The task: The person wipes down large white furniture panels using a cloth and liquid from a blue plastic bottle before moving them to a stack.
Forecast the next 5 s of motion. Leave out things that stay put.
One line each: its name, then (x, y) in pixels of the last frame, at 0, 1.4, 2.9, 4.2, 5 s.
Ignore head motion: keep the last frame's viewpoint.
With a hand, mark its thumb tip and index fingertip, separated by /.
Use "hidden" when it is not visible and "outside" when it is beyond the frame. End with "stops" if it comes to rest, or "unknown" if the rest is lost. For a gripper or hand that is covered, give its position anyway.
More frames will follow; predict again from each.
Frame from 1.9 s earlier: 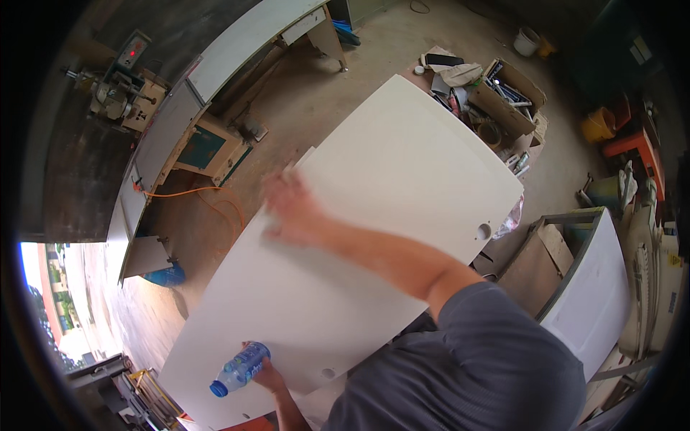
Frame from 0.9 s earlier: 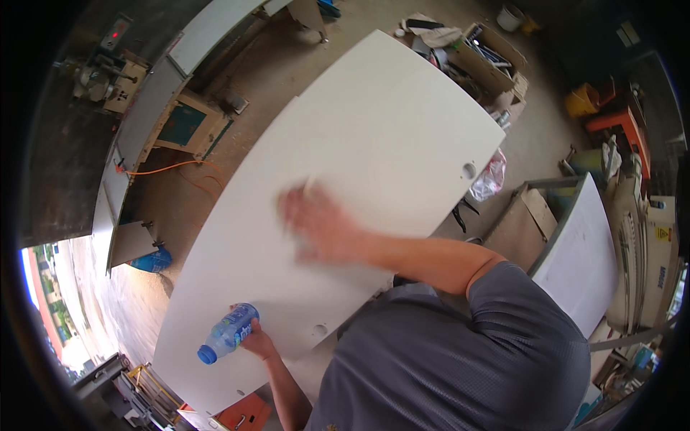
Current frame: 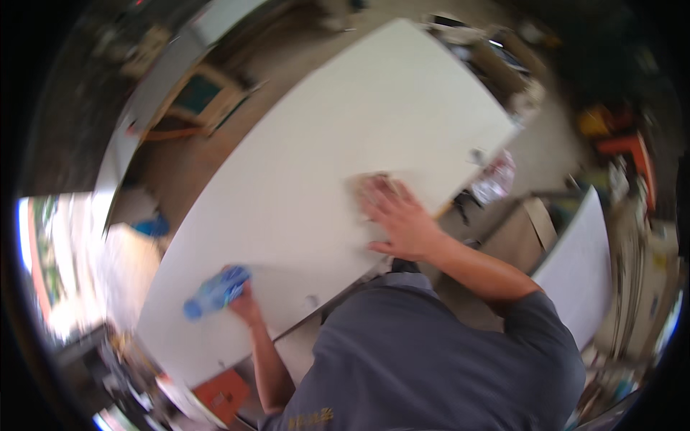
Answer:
blue plastic bottle: (219, 291) (142, 392) (169, 430) (164, 411) (147, 410)
beige wiping cloth: (375, 192) (221, 244) (196, 368) (144, 338) (164, 361)
left hand: (247, 281)/(226, 270) (194, 373)/(177, 372) (212, 403)/(202, 408) (198, 399)/(190, 401) (186, 400)/(181, 401)
right hand: (386, 216)/(383, 169) (235, 266)/(222, 245) (216, 382)/(195, 369) (158, 349)/(145, 337) (171, 369)/(158, 355)

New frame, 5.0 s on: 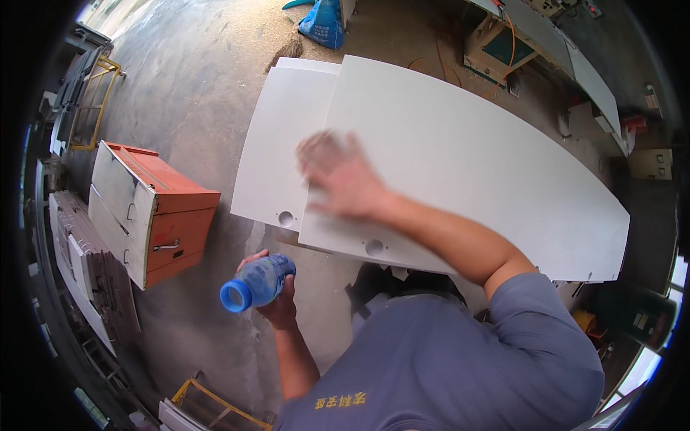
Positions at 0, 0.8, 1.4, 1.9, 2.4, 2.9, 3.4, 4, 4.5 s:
blue plastic bottle: (259, 281) (448, 326) (253, 196) (246, 140) (259, 157) (258, 152) stops
beige wiping cloth: (319, 156) (569, 198) (555, 224) (422, 243) (565, 270) (555, 289) (547, 290) (531, 334) (621, 293)
long white panel with blue-printed film on one side: (496, 178) (496, 178) (496, 178) (496, 178) (496, 178) (565, 218) (556, 230) (531, 271) (621, 296)
left hand: (293, 274)/(250, 261) (433, 306)/(396, 287) (272, 190)/(237, 181) (260, 158)/(238, 147) (302, 184)/(279, 168) (386, 248)/(379, 224) (457, 302)/(480, 280) (438, 344)/(467, 330) (612, 309)/(624, 284)
right hand: (316, 182)/(318, 134) (557, 200)/(571, 189) (539, 229)/(557, 216) (410, 281)/(417, 245) (552, 270)/(566, 265) (570, 274)/(558, 279) (562, 275)/(553, 269) (549, 323)/(544, 314) (632, 297)/(627, 288)

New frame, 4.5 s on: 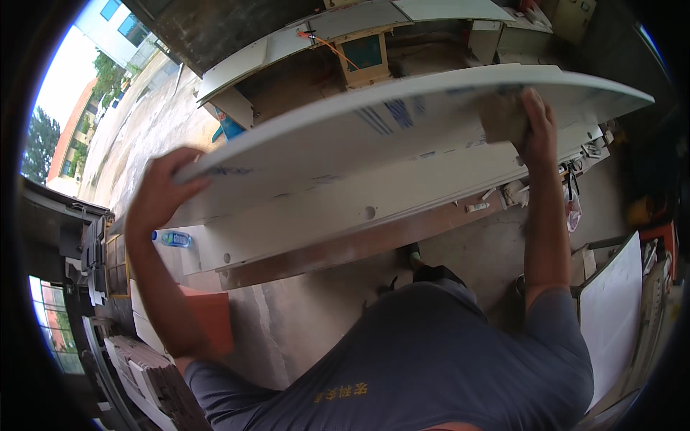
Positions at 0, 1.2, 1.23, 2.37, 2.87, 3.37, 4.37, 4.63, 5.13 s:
blue plastic bottle: (172, 238) (172, 238) (172, 238) (182, 229) (175, 231) (177, 236) stops
beige wiping cloth: (503, 119) (475, 86) (465, 85) (174, 213) (157, 219) (182, 197) (201, 185) (199, 187) (210, 168)
long white panel with blue-printed film on one side: (372, 129) (391, 153) (378, 154) (320, 155) stops
left hand: (211, 182)/(211, 158) (267, 220)/(250, 206) (255, 228)/(237, 216) (189, 244)/(178, 225) (186, 231)/(171, 223) (190, 235)/(178, 233) (219, 268)/(208, 254) stops
right hand: (525, 99)/(513, 102) (466, 88)/(470, 77) (459, 87)/(463, 76) (172, 205)/(175, 206) (159, 223)/(156, 213) (181, 184)/(180, 187) (205, 203)/(202, 189) (206, 218)/(199, 199) (208, 179)/(205, 157)

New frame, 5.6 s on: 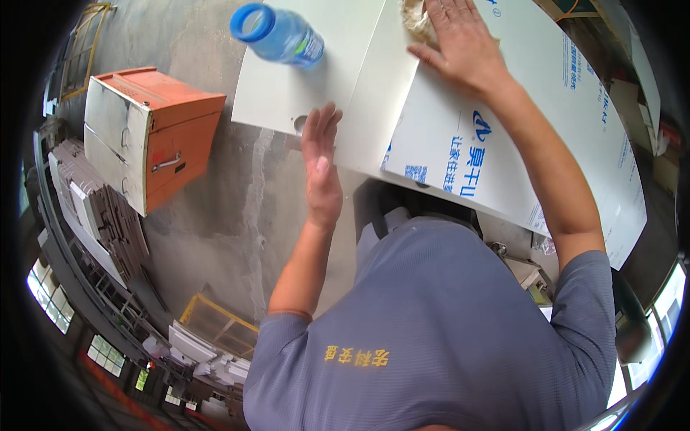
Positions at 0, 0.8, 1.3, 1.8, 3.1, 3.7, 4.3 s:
beige wiping cloth: (418, 19) (463, 200) (515, 203) outside (637, 171) (637, 207) (631, 248)
left hand: (327, 160)/(315, 107) (324, 164)/(312, 111) (426, 152)/(414, 98) (411, 144)/(407, 102) (584, 194)/(589, 169) (604, 217)/(611, 198) (605, 213)/(613, 196)
right hand: (413, 52)/(416, 6) (468, 224)/(466, 188) (506, 228)/(516, 187) outside (638, 171)/(643, 168) (634, 211)/(639, 203) (627, 238)/(633, 239)

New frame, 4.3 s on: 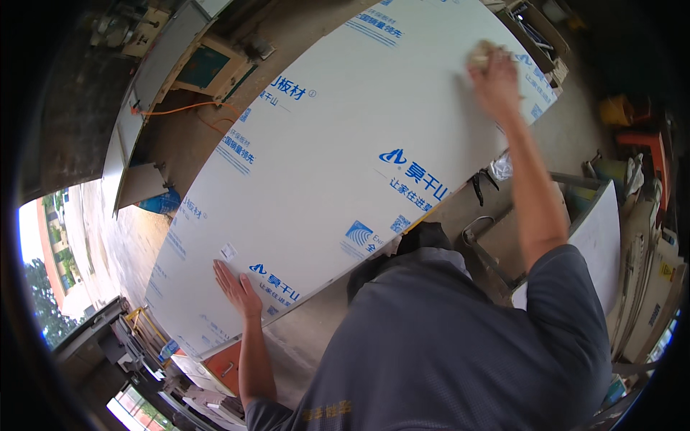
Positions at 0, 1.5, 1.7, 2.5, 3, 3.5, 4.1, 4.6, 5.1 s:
beige wiping cloth: (483, 60) (505, 39) outside (341, 240) (220, 339) (222, 128) (256, 126) (311, 97) (244, 278)
long white panel with blue-printed film on one side: (275, 210) (275, 210) (275, 210) (275, 210) (275, 210) (246, 213) (252, 216) (306, 220) (290, 276)
left hand: (242, 275)/(220, 262) (242, 282)/(220, 269) (240, 278)/(219, 266) (231, 334)/(222, 318) (288, 359)/(290, 350) (253, 316)/(271, 308) (248, 315)/(259, 303) (288, 338)/(291, 325) (307, 335)/(312, 319)
right hand: (444, 83)/(455, 55) (496, 47)/(516, 33) outside (358, 263)/(334, 231) (234, 346)/(214, 333) (213, 133)/(220, 126) (247, 127)/(247, 116) (303, 97)/(305, 87) (224, 182)/(228, 158)

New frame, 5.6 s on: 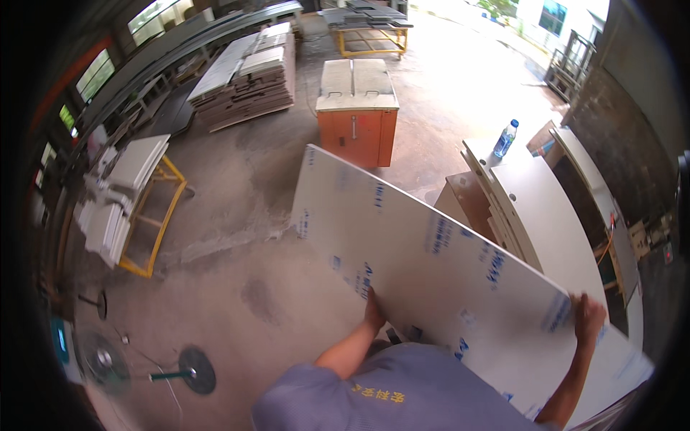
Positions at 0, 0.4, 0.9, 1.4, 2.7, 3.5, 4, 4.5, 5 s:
beige wiping cloth: (575, 302) (443, 140) (348, 75) (383, 69) (385, 101) (338, 185) (391, 247) (494, 176) (526, 158)
long white panel with blue-printed film on one side: (458, 307) (380, 208) (323, 137) (323, 101) (338, 81) (342, 94) (366, 82) stops
left hand: (373, 290)/(386, 285) (312, 231)/(323, 228) (271, 181)/(280, 178) (265, 129)/(273, 136) (278, 106)/(284, 112) (289, 104)/(293, 114) (394, 139)/(393, 142) (496, 153)/(496, 133) (500, 161)/(502, 148)
right hand: (584, 293)/(583, 312) (440, 139)/(456, 149) (347, 73)/(355, 77) (383, 63)/(388, 70) (390, 95)/(390, 103) (350, 182)/(341, 188) (398, 251)/(402, 255) (484, 178)/(499, 174) (521, 161)/(529, 158)

